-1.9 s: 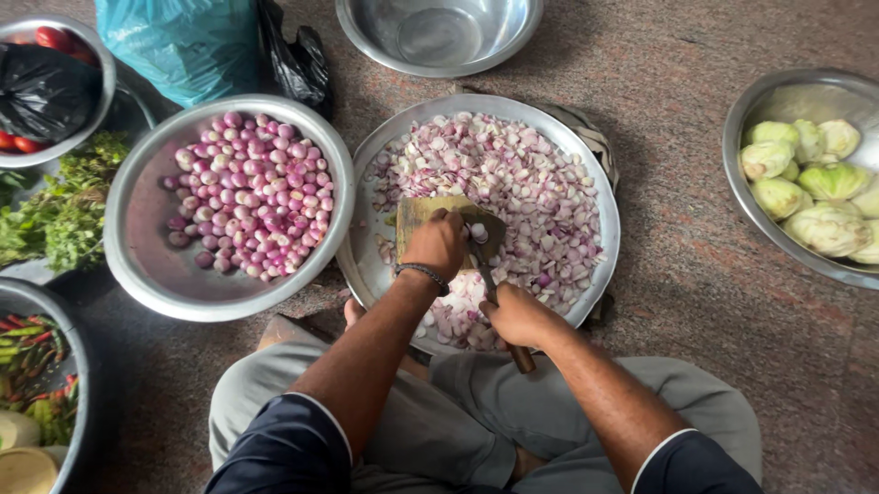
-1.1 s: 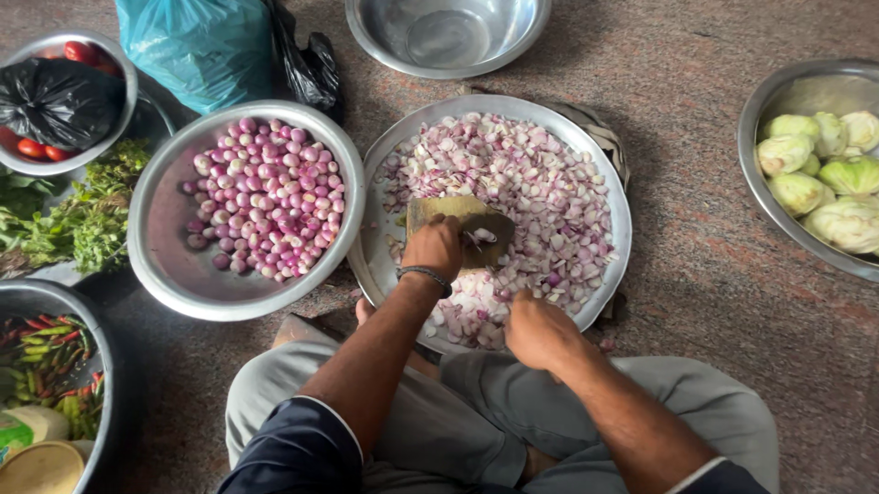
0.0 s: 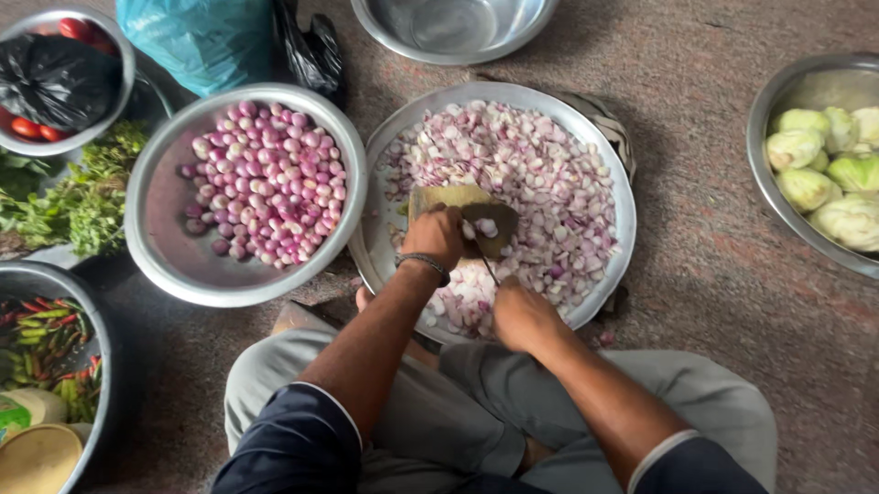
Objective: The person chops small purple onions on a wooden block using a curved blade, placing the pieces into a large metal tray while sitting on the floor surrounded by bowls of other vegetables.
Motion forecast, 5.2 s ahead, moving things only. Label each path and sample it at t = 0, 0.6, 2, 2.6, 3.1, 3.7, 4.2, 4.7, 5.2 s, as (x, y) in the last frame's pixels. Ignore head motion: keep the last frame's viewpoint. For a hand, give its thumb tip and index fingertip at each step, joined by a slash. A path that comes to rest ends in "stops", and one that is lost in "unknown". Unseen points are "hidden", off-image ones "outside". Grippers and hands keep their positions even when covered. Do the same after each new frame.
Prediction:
knife with wooden handle: (500, 287) (499, 289) (590, 272) (532, 267) (532, 271) (516, 276) (510, 277) (509, 281) (513, 285)
left hand: (456, 224)/(458, 224) (457, 235)/(452, 233) (388, 191)/(382, 197) (308, 201)/(301, 195) (475, 227)/(479, 223) (476, 231)/(475, 223) (477, 231)/(477, 230) stops
right hand: (504, 315)/(510, 298) (497, 304)/(513, 294) (576, 284)/(591, 292) (521, 291)/(538, 286) (526, 279)/(541, 271) (523, 300)/(531, 285) (522, 310)/(530, 290) (511, 306)/(521, 298) (510, 303)/(522, 298)

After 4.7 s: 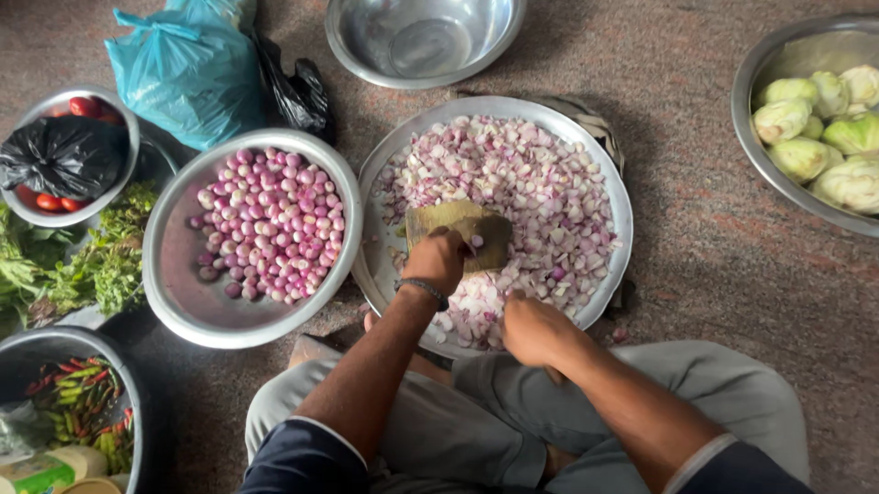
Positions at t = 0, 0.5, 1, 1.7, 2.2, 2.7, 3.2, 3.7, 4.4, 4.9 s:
knife with wooden handle: (504, 298) (508, 302) (506, 295) (505, 291) (499, 295) (507, 298) (514, 291) (543, 263) (533, 281) (512, 294)
left hand: (458, 253)/(458, 251) (459, 254)/(459, 253) (464, 250)/(462, 248) (460, 249)/(460, 250) (460, 252)/(459, 252) (464, 254)/(458, 246) (466, 258)/(461, 254) (202, 237)/(201, 233) (394, 241)/(389, 240) (460, 248)/(458, 243)
right hand: (508, 323)/(519, 313) (506, 320)/(520, 314) (517, 322)/(525, 310) (514, 318)/(523, 300) (510, 320)/(516, 305) (514, 317)/(523, 301) (509, 306)/(525, 298) (534, 282)/(551, 291) (523, 298)/(539, 304) (510, 314)/(529, 302)

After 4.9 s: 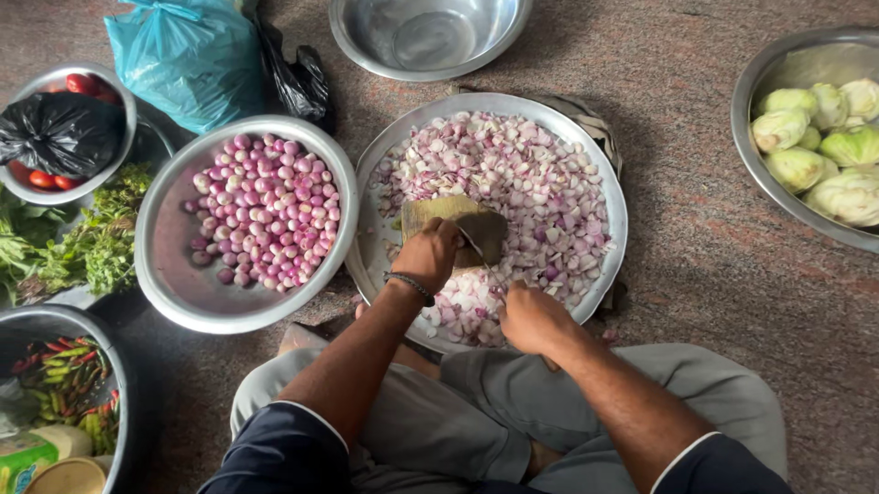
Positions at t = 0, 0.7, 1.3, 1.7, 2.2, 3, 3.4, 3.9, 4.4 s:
knife with wooden handle: (504, 288) (496, 299) (490, 303) (485, 305) (492, 295) (501, 288) (520, 289) (517, 265) (515, 269)
left hand: (454, 241)/(453, 235) (453, 242)/(449, 240) (452, 246)/(449, 242) (446, 244)/(446, 238) (447, 244)/(447, 238) (447, 249)/(449, 249) (266, 214)/(270, 203) (268, 263)/(262, 264) (439, 245)/(439, 242)
right hand: (501, 308)/(520, 297) (499, 316)/(511, 303) (488, 322)/(504, 315) (482, 316)/(498, 318) (500, 322)/(511, 311) (495, 310)/(512, 304) (507, 308)/(517, 321) (512, 286)/(532, 290) (510, 287)/(529, 290)

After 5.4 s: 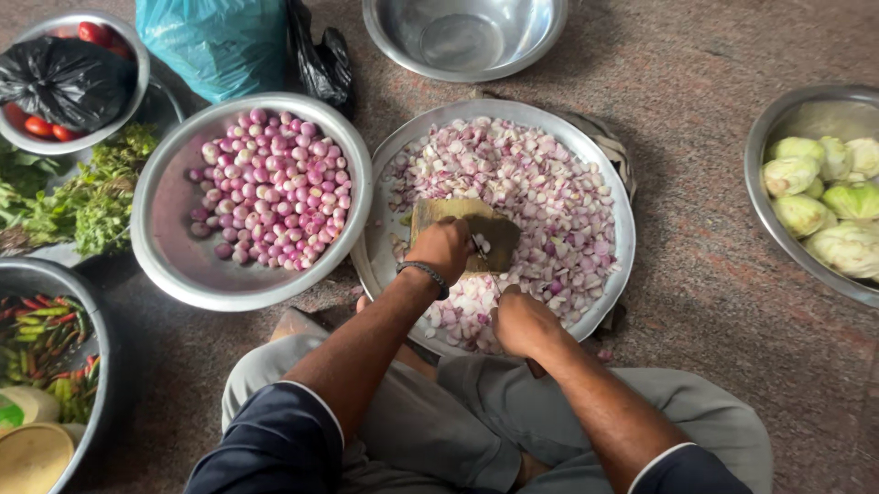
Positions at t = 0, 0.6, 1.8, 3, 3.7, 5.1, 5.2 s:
knife with wooden handle: (501, 292) (502, 292) (507, 289) (506, 294) (503, 289) (545, 264) (531, 266)
left hand: (474, 241)/(466, 237) (474, 241)/(468, 237) (479, 245)/(473, 238) (475, 245)/(471, 232) (477, 241)/(475, 236) (225, 179)/(212, 176) (260, 197)/(237, 194)
right hand: (506, 317)/(517, 306) (494, 312)/(512, 309) (512, 310)/(523, 296) (501, 307)/(519, 302) (492, 306)/(500, 320) (534, 283)/(551, 290) (520, 286)/(535, 297)

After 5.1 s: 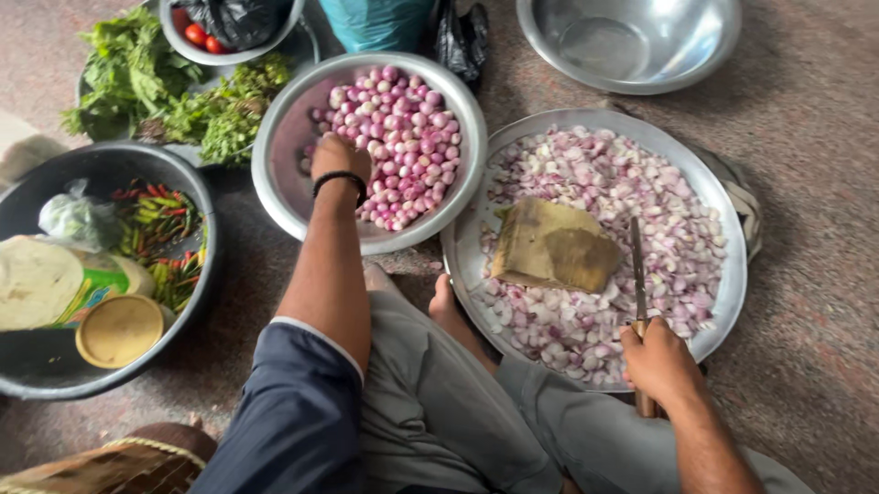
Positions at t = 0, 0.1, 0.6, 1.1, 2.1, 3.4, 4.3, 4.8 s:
knife with wooden handle: (641, 313) (627, 310) (623, 323) (603, 329) (610, 323) (578, 311) (571, 324) (586, 321)
left hand: (356, 135)/(344, 129) (377, 160)/(357, 151) (412, 218)/(396, 199) (406, 216)/(396, 211) (455, 154)/(459, 159) (572, 264)/(564, 256) stops
right hand: (624, 328)/(638, 341) (610, 326)/(620, 342) (610, 338)/(629, 346) (594, 343)/(612, 347) (600, 336)/(616, 337) (575, 336)/(588, 324) (559, 340)/(571, 351) (581, 341)/(591, 339)

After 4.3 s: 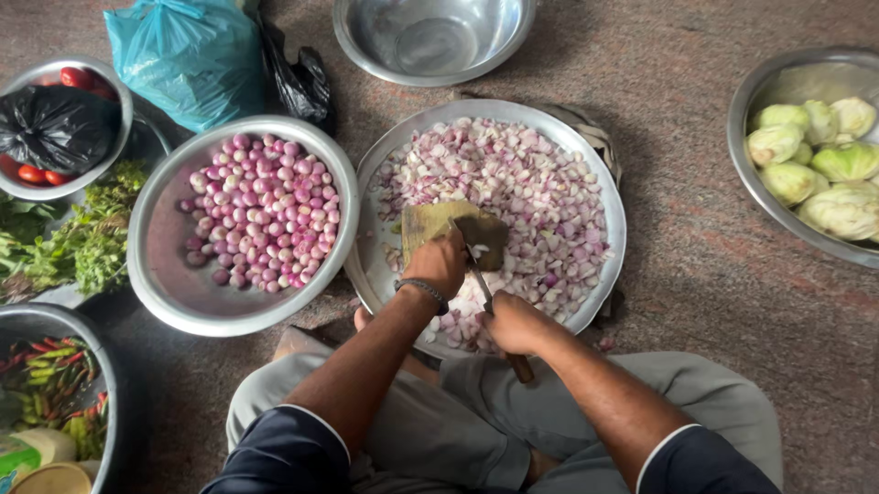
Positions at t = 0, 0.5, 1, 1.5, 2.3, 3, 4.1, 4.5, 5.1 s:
knife with wooden handle: (488, 298) (501, 289) (499, 293) (506, 293) (520, 287) (508, 290) (520, 280) (507, 293) (511, 288)
left hand: (460, 246)/(457, 244) (462, 246)/(461, 243) (460, 249)/(460, 247) (459, 248)/(460, 247) (442, 232)/(442, 219) (463, 245)/(460, 240) (466, 245)/(466, 245) (465, 242)/(464, 240) (459, 238)/(456, 236)
right hand: (481, 317)/(498, 322) (503, 309)/(513, 303) (507, 313)/(515, 299) (499, 308)/(516, 303) (508, 298)/(522, 299) (506, 307)/(522, 298) (519, 299)/(527, 296) (508, 307)/(523, 300) (503, 293)/(523, 288)

